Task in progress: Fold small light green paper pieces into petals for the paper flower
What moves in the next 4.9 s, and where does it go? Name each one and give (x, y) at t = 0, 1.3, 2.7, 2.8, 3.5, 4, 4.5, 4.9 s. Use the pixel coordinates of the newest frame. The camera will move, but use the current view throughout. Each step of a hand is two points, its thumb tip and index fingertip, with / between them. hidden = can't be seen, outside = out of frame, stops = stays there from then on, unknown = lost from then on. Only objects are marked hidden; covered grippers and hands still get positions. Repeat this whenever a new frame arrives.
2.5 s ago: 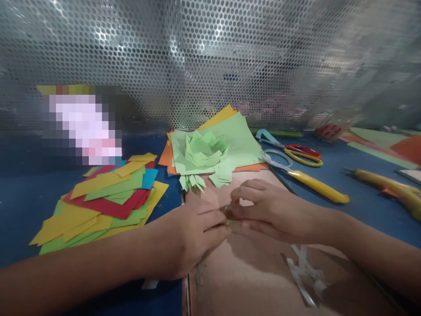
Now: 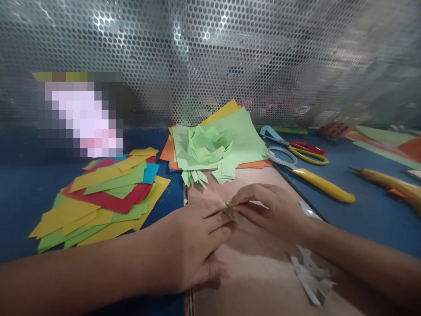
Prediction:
small light green paper petal: (228, 209) hidden (235, 216) (234, 214) (232, 211) stops
left hand: (237, 276)/(237, 229) (233, 294)/(241, 230) (231, 280)/(239, 228) (231, 278)/(235, 222) (233, 275)/(231, 223) (233, 274)/(231, 223) (233, 273)/(231, 221) (228, 273)/(231, 222)

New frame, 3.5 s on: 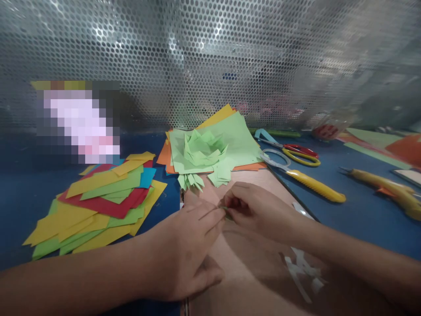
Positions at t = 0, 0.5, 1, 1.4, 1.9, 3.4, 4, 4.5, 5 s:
small light green paper petal: (228, 213) (226, 214) (226, 214) (226, 212) (224, 210) (217, 212) (219, 213) (219, 209) (218, 214)
left hand: (227, 276)/(226, 225) (228, 275)/(226, 225) (228, 274)/(227, 223) (223, 274)/(227, 224) (225, 248)/(222, 220) (211, 214)/(209, 216) (218, 216)/(215, 216) (219, 212)/(214, 214) (222, 213)/(216, 218)
right hand: (237, 210)/(230, 211) (237, 211)/(231, 211) (236, 209)/(233, 211) (236, 210)/(233, 212) (237, 209)/(231, 212) (219, 211)/(220, 211) (224, 212)/(228, 218) (224, 210)/(225, 215) (229, 213)/(227, 222)

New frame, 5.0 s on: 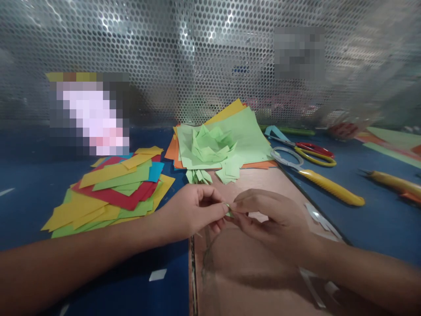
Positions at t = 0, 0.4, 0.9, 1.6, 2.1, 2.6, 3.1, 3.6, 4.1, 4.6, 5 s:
small light green paper petal: (228, 212) (227, 212) (227, 211) (229, 217) (230, 208) (228, 214) (230, 209) (233, 211) (230, 216) (229, 197) (228, 195)
left hand: (232, 210)/(226, 215) (233, 209)/(228, 215) (234, 210)/(228, 215) (237, 220)/(229, 221) (233, 210)/(228, 215) (234, 210)/(226, 216) (231, 210)/(223, 216) (235, 213)/(226, 218) (234, 213)/(230, 220) (233, 200)/(228, 209) (229, 205)/(228, 207)
right hand: (239, 211)/(238, 220) (242, 215)/(238, 223) (240, 211)/(237, 217) (243, 216)/(243, 232) (231, 211)/(236, 214) (233, 212)/(237, 220) (231, 210)/(237, 216) (234, 205)/(239, 214) (236, 204)/(238, 206) (239, 205)/(233, 208) (236, 206)/(234, 209)

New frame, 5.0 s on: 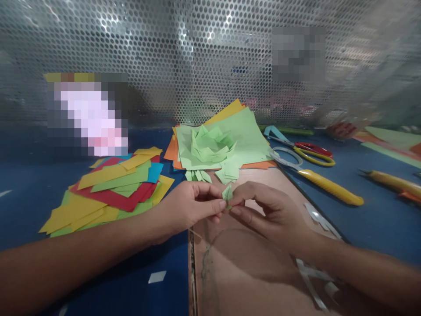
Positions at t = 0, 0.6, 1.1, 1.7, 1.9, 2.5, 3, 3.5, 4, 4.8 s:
small light green paper petal: (228, 196) (230, 197) (232, 198) (232, 197) (231, 198) (228, 206) (230, 207) (229, 202) stops
left hand: (228, 205)/(227, 208) (232, 208)/(228, 211) (234, 210)/(228, 210) (231, 213)/(224, 214) (229, 214)/(223, 216) (224, 219)/(219, 223) (231, 224)/(228, 225) (232, 213)/(222, 213) (233, 214)/(222, 211) (236, 217)/(225, 214)
right hand: (235, 207)/(234, 209) (236, 206)/(238, 211) (237, 207)/(243, 209) (237, 205)/(245, 208) (237, 208)/(242, 213) (238, 215)/(230, 223) (239, 216)/(232, 224) (238, 212)/(231, 218) (235, 209)/(233, 214) (235, 208)/(239, 204)

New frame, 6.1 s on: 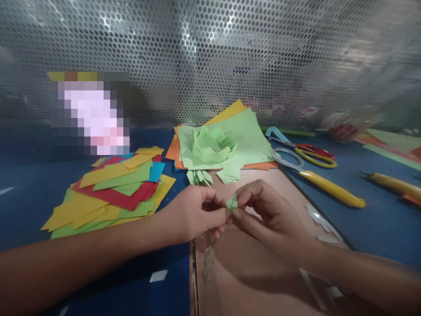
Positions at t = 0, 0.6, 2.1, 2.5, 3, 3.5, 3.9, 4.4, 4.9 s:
left hand: (237, 219)/(227, 219) (224, 220)/(224, 225) (233, 215)/(228, 215) (230, 209)/(223, 211) (229, 211)/(222, 212) (232, 212)/(223, 214) (237, 209)/(224, 213) (238, 204)/(226, 209) (236, 200)/(225, 208)
right hand: (239, 211)/(242, 209) (236, 214)/(244, 211) (234, 208)/(233, 209) (234, 209)/(230, 194) (234, 210)/(237, 201) (232, 201)/(241, 213) (237, 209)/(229, 203) (234, 196)/(236, 209) (238, 190)/(239, 203)

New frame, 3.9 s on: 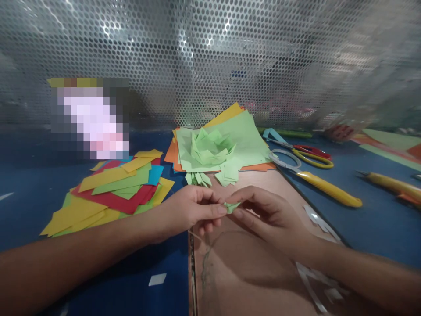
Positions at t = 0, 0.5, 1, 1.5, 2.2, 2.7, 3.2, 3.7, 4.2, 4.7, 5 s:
small light green paper petal: (231, 207) (230, 204) (231, 202) (230, 203) (232, 200) (230, 201) (230, 203) (228, 207) (227, 203) (227, 204) (225, 199)
left hand: (234, 211)/(222, 215) (236, 205)/(224, 212) (234, 202)/(223, 210) (235, 204)/(223, 214) (231, 203)/(223, 200) (232, 206)/(224, 209) (234, 209)/(222, 218) (226, 219)/(221, 215) (229, 216)/(221, 209) (227, 217)/(227, 218) (228, 215)/(225, 215)
right hand: (235, 211)/(227, 205) (231, 198)/(234, 210) (235, 192)/(237, 205) (234, 197)/(238, 206) (232, 203)/(229, 195) (235, 208)/(232, 214) (236, 210)/(230, 217) (236, 212)/(230, 221) (236, 208)/(228, 214) stops

